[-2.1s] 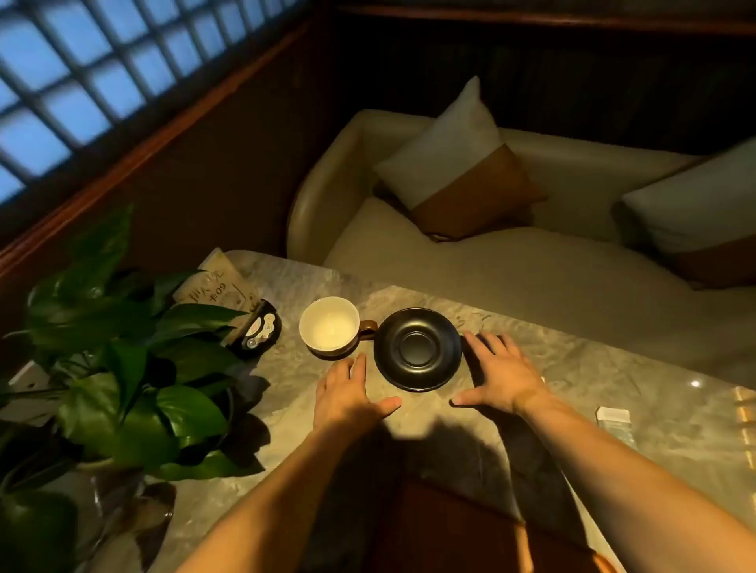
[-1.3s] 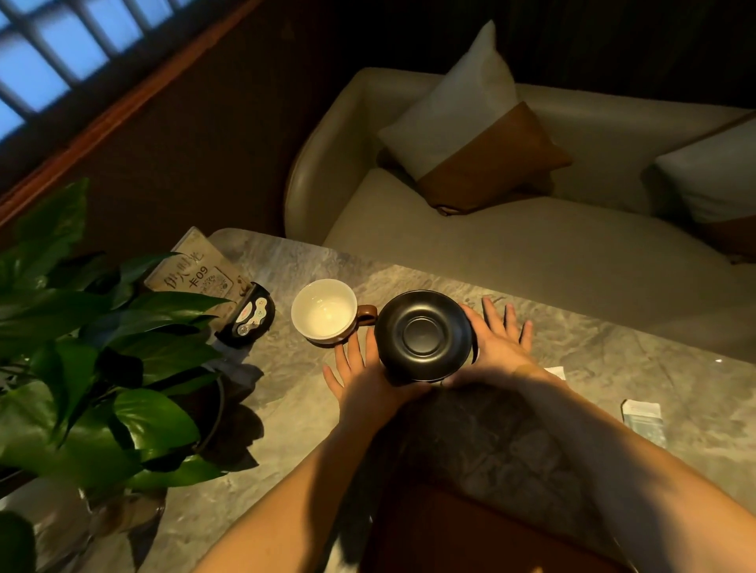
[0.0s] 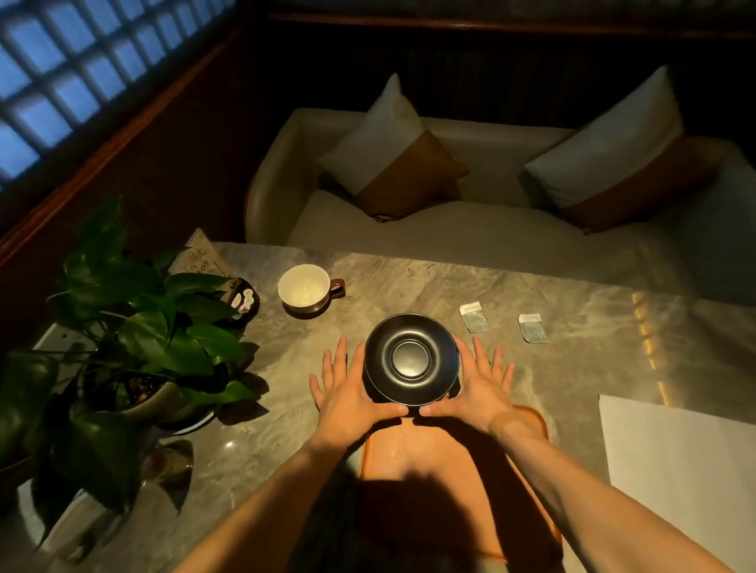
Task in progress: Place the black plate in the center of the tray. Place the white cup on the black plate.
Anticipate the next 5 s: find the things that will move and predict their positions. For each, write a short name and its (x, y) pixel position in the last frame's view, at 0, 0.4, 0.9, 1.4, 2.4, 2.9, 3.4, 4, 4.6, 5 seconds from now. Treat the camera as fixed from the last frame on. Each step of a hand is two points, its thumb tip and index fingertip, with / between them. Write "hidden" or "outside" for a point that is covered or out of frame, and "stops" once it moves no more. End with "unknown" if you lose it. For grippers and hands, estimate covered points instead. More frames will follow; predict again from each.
black plate: (411, 359) (414, 422) (410, 454) (410, 459) (414, 472) stops
left hand: (408, 414)/(365, 340) (403, 485)/(366, 392) (406, 508)/(364, 425) (399, 519)/(360, 429) (396, 513)/(358, 432) (346, 456)/(331, 428) (325, 367)/(309, 354) (309, 312)/(280, 269) (307, 315)/(287, 273) (312, 316)/(296, 278)
right hand: (418, 417)/(456, 338) (409, 490)/(465, 409) (407, 514)/(462, 435) (405, 521)/(465, 440) (424, 521)/(464, 440) (454, 457)/(464, 431) (395, 362)/(405, 346) (348, 293)/(347, 268) (336, 286)/(332, 278) (341, 288)/(337, 283)

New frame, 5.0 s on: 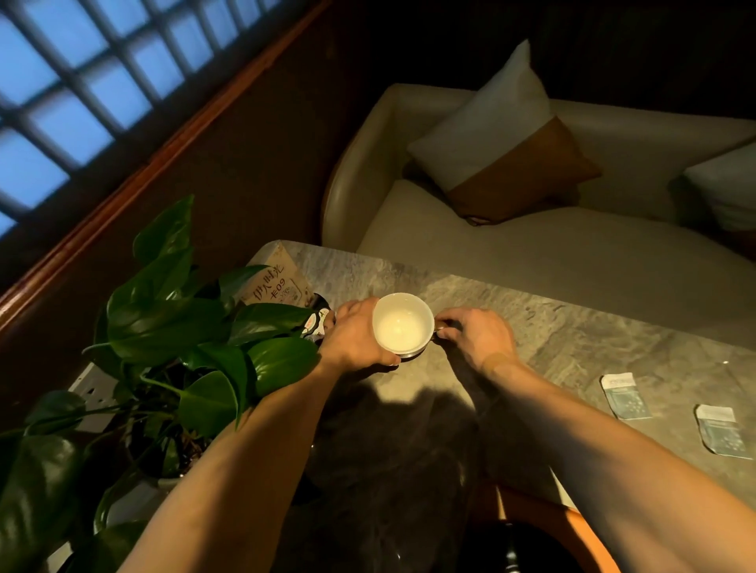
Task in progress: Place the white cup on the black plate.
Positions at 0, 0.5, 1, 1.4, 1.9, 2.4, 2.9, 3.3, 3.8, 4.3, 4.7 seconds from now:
white cup with brown handle: (403, 325) (448, 353) (517, 466) (537, 543) outside outside stops
left hand: (401, 361)/(384, 305) (448, 403)/(437, 327) (520, 544)/(507, 426) outside/(521, 490) outside/(533, 556) outside/(522, 559) outside/(510, 554) outside/(512, 559) outside/(515, 558) outside/(518, 548) outside/(517, 553)
right hand: (440, 328)/(435, 318) (495, 364)/(487, 351) (581, 501)/(573, 473) outside/(596, 559) outside outside outside outside outside outside outside

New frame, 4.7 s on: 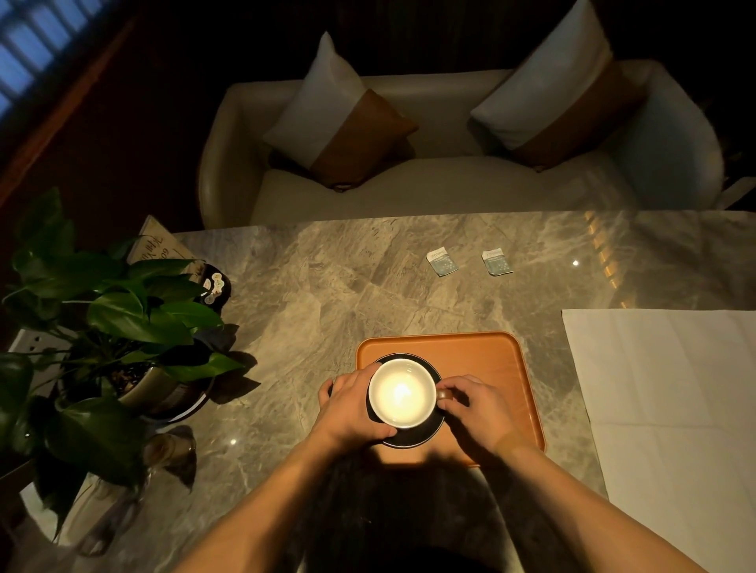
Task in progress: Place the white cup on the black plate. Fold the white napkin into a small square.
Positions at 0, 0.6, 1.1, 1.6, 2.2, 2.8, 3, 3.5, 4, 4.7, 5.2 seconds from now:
white napkin: (673, 422) (673, 422) (673, 422) (673, 422) (673, 422) (673, 422) (673, 422) (673, 422) (678, 428) (696, 433) (699, 418)
left hand: (393, 429)/(383, 364) (393, 420)/(373, 366) (497, 413)/(480, 389) (627, 485)/(598, 464) (652, 557)/(633, 528) outside/(677, 560) outside outside outside (672, 566)/(668, 553) (636, 469)/(644, 471)
right hand: (441, 400)/(437, 385) (457, 403)/(462, 384) (551, 408)/(546, 397) (722, 473)/(698, 460) outside/(754, 525) outside outside outside outside outside outside

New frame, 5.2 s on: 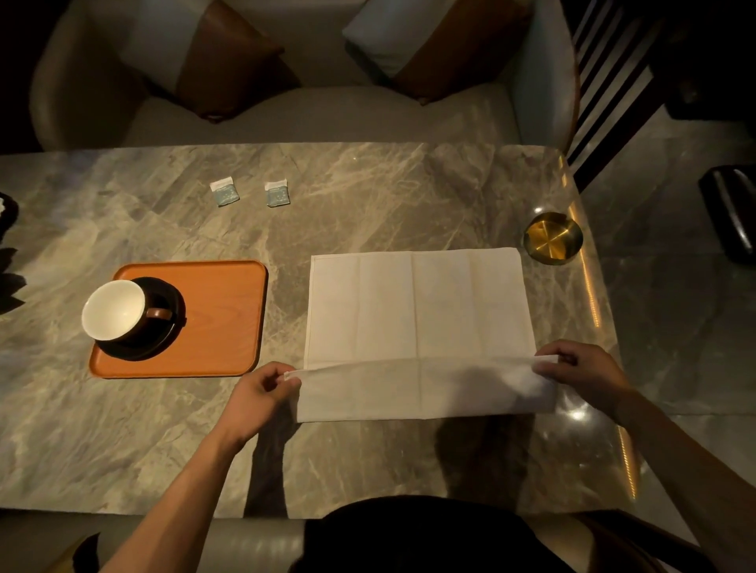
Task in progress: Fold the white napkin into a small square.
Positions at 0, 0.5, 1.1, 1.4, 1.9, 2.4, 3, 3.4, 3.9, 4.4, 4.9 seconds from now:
white napkin: (417, 343) (418, 321) (415, 305) stops
left hand: (294, 377)/(299, 379) (304, 297)/(307, 301) (305, 258)/(306, 263) (309, 258)/(309, 265) (307, 260)/(307, 265) (305, 261)/(301, 262) (415, 337)/(412, 306) (357, 341)/(344, 311) (331, 327)/(319, 309) (326, 320)/(306, 312) (326, 314)/(320, 311)
right hand: (535, 368)/(534, 363) (530, 296)/(529, 294) (518, 246)/(518, 244) (515, 248)/(512, 246) (511, 247)/(511, 244) (504, 259)/(511, 242) (425, 340)/(434, 311) (466, 342)/(486, 309) (497, 354)/(527, 315) (511, 377)/(549, 315) (512, 375)/(548, 316)

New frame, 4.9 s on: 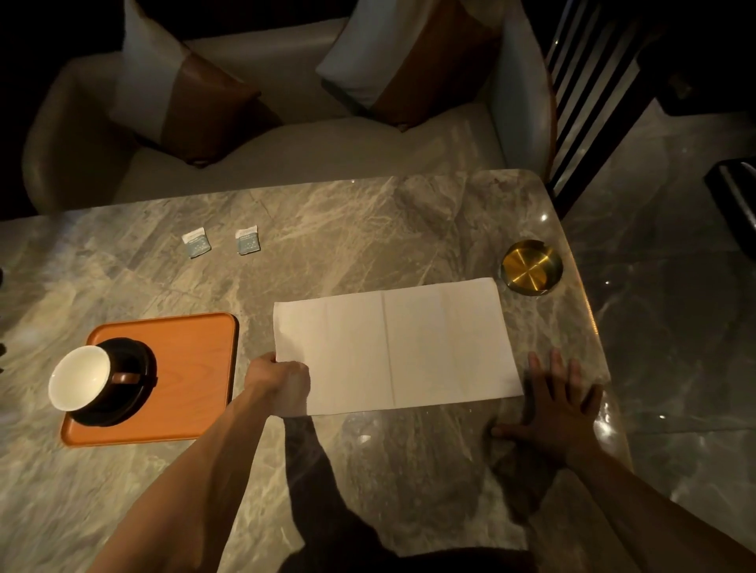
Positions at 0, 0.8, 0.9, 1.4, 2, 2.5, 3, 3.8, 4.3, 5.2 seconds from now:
white napkin: (389, 348) (412, 343) (426, 344) (469, 335) (450, 330) (456, 335) (458, 339) (415, 371) (401, 377) (401, 377)
left hand: (296, 365)/(291, 361) (346, 323)/(342, 328) (363, 316)/(358, 322) (451, 303)/(448, 311) (505, 327)/(497, 329) (496, 347)/(494, 344) (415, 383)/(403, 365) (355, 410)/(358, 410) (398, 365)/(391, 334) (382, 351)/(359, 320)
right hand: (491, 427)/(530, 354) (493, 430)/(532, 353) (494, 430)/(533, 352) (494, 425)/(535, 354) (493, 424)/(536, 354) (494, 425)/(535, 354) (491, 429)/(533, 352) (452, 428)/(475, 374) (406, 362)/(411, 330) (401, 358)/(418, 323)

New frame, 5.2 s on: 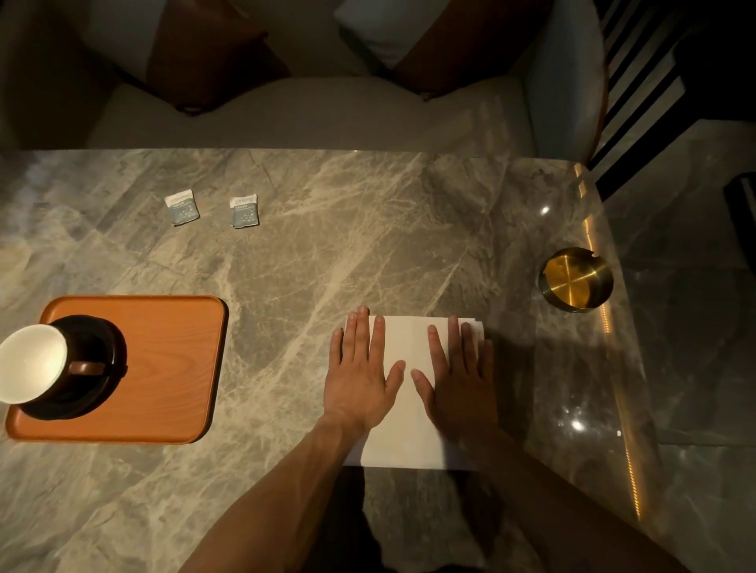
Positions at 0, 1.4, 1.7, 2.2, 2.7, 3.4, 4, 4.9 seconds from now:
white napkin: (410, 390) (413, 398) (412, 399) (411, 404) (408, 417) (407, 444) (409, 442) (409, 438)
left hand: (396, 359)/(371, 320) (358, 345)/(361, 313) (363, 336)/(361, 314) (366, 350)/(364, 342) (341, 361)/(346, 357) (342, 464)/(343, 439) (341, 473)/(344, 452) (328, 483)/(335, 473)
right hand: (418, 371)/(439, 330) (447, 367)/(447, 315) (444, 372)/(449, 320) (446, 368)/(440, 327) (457, 370)/(455, 367) (477, 466)/(464, 457) (473, 467)/(467, 456) (477, 483)/(474, 467)

